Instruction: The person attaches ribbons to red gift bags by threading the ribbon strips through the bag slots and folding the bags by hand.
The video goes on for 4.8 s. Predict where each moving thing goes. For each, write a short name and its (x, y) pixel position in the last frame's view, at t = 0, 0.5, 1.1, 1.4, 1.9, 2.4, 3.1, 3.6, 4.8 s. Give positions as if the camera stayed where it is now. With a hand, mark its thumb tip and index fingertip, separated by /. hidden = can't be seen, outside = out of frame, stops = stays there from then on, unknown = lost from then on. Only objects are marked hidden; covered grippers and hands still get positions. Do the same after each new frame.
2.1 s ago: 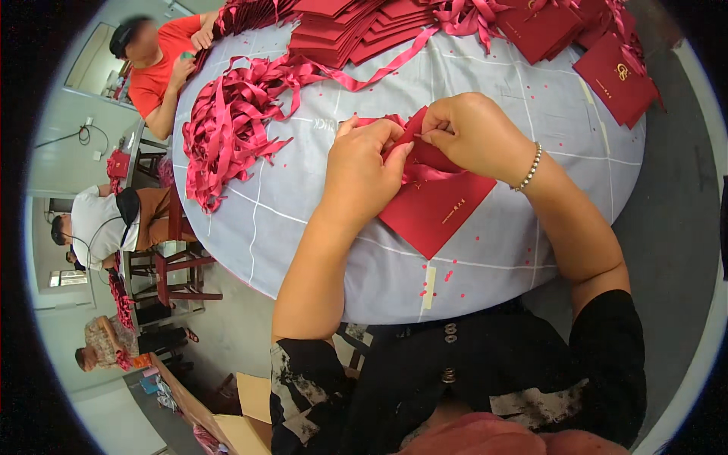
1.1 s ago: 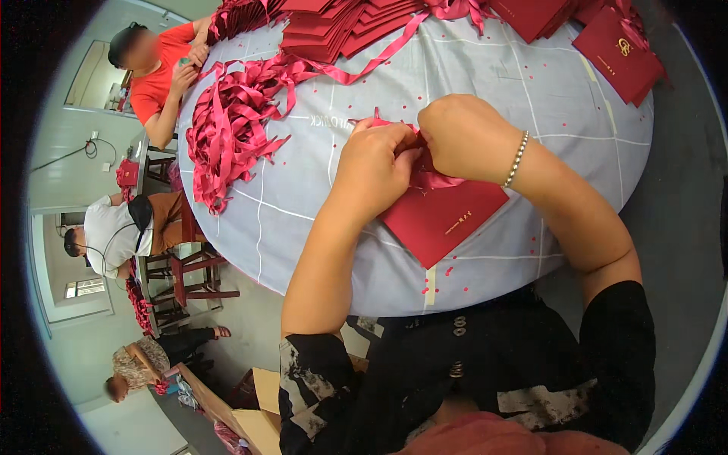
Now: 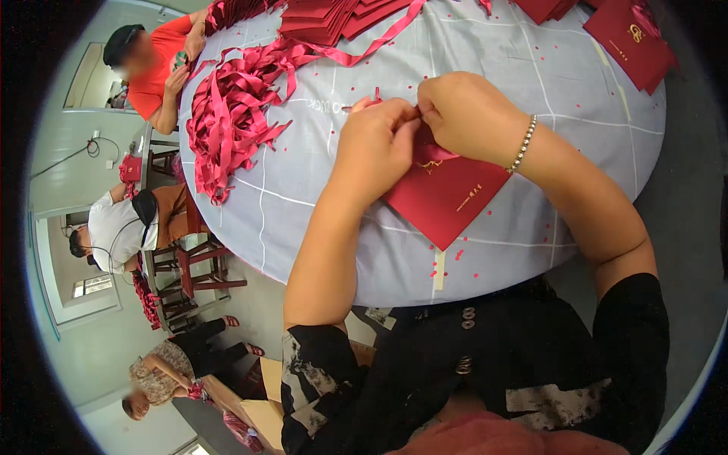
red gift bag with gold logo: (440, 188) (436, 172) (442, 175) (447, 176) (452, 194) (450, 201) (456, 197) (470, 199) (433, 166)
pink satin ribbon: (431, 152) (423, 142) (433, 143) (453, 133) (458, 154) (453, 168) (439, 154) (456, 151) (415, 98)
left hand: (412, 119)/(411, 119) (408, 125)/(408, 124) (416, 127)/(415, 124) (416, 135)/(417, 138) (431, 147)/(429, 144) (437, 161)/(433, 160) (431, 149)/(428, 153) (437, 166)/(443, 158) (399, 102)/(398, 107)
right hand: (432, 111)/(434, 108) (433, 106)/(445, 105) (433, 117)/(443, 109) (439, 101)/(447, 95) (435, 118)/(443, 124) (447, 136)/(465, 131) (436, 48)/(446, 59) (423, 57)/(420, 64) (431, 100)/(444, 95)

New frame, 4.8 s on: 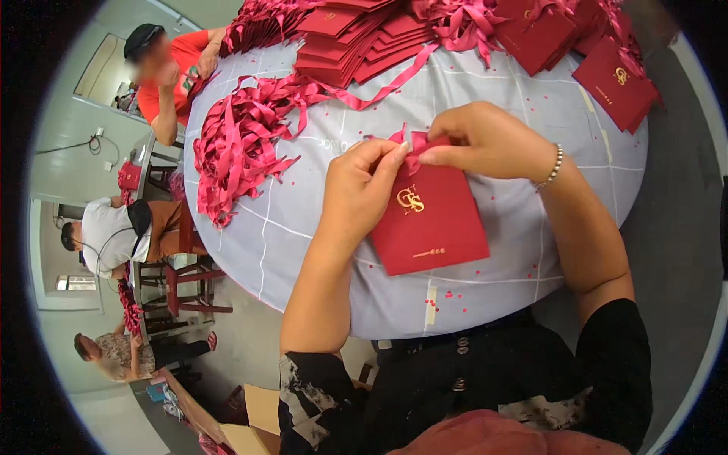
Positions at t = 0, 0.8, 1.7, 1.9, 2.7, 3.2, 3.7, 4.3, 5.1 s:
red gift bag with gold logo: (428, 210) (606, 83) stops
pink satin ribbon: (414, 148) (623, 59) stops
small stack of red gift bags: hidden outside outside outside (396, 71) (410, 77) (373, 130) (342, 135) (359, 130)
red gift bag with gold logo: hidden hidden hidden hidden hidden hidden hidden (429, 141) (439, 167)
left hand: (400, 151)/(398, 155) (414, 156)/(412, 148) (433, 166)/(429, 161) (435, 165)/(431, 160) (345, 104)/(368, 100) (348, 108)/(362, 103) (331, 111)/(360, 104) (394, 137)/(369, 111) (410, 163)/(390, 126)
right hand: (428, 150)/(440, 145) (642, 78)/(651, 68) (401, 4)/outside outside (480, 36)/(464, 20) (484, 56)/(473, 39) (358, 96)/(392, 41) (445, 128)/(452, 82) (451, 142)/(445, 108)

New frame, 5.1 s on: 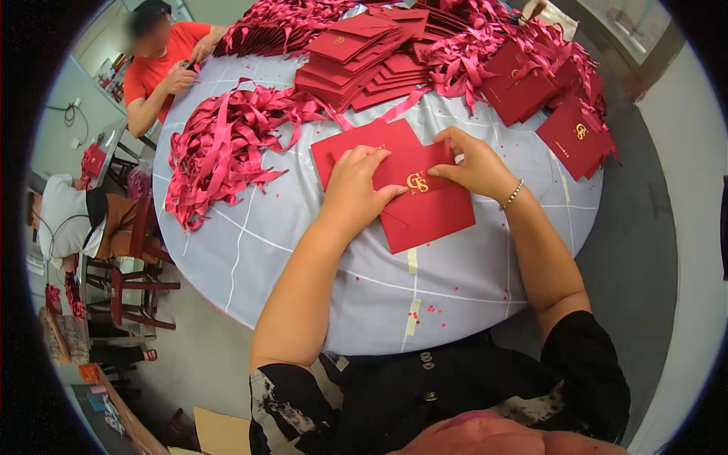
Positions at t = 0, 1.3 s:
red gift bag with gold logo: (423, 197) (432, 218)
pink satin ribbon: (394, 113) (418, 113)
left hand: (399, 190)/(386, 153) (409, 203)/(397, 179)
right hand: (436, 176)/(435, 145) (453, 106)/(450, 106)

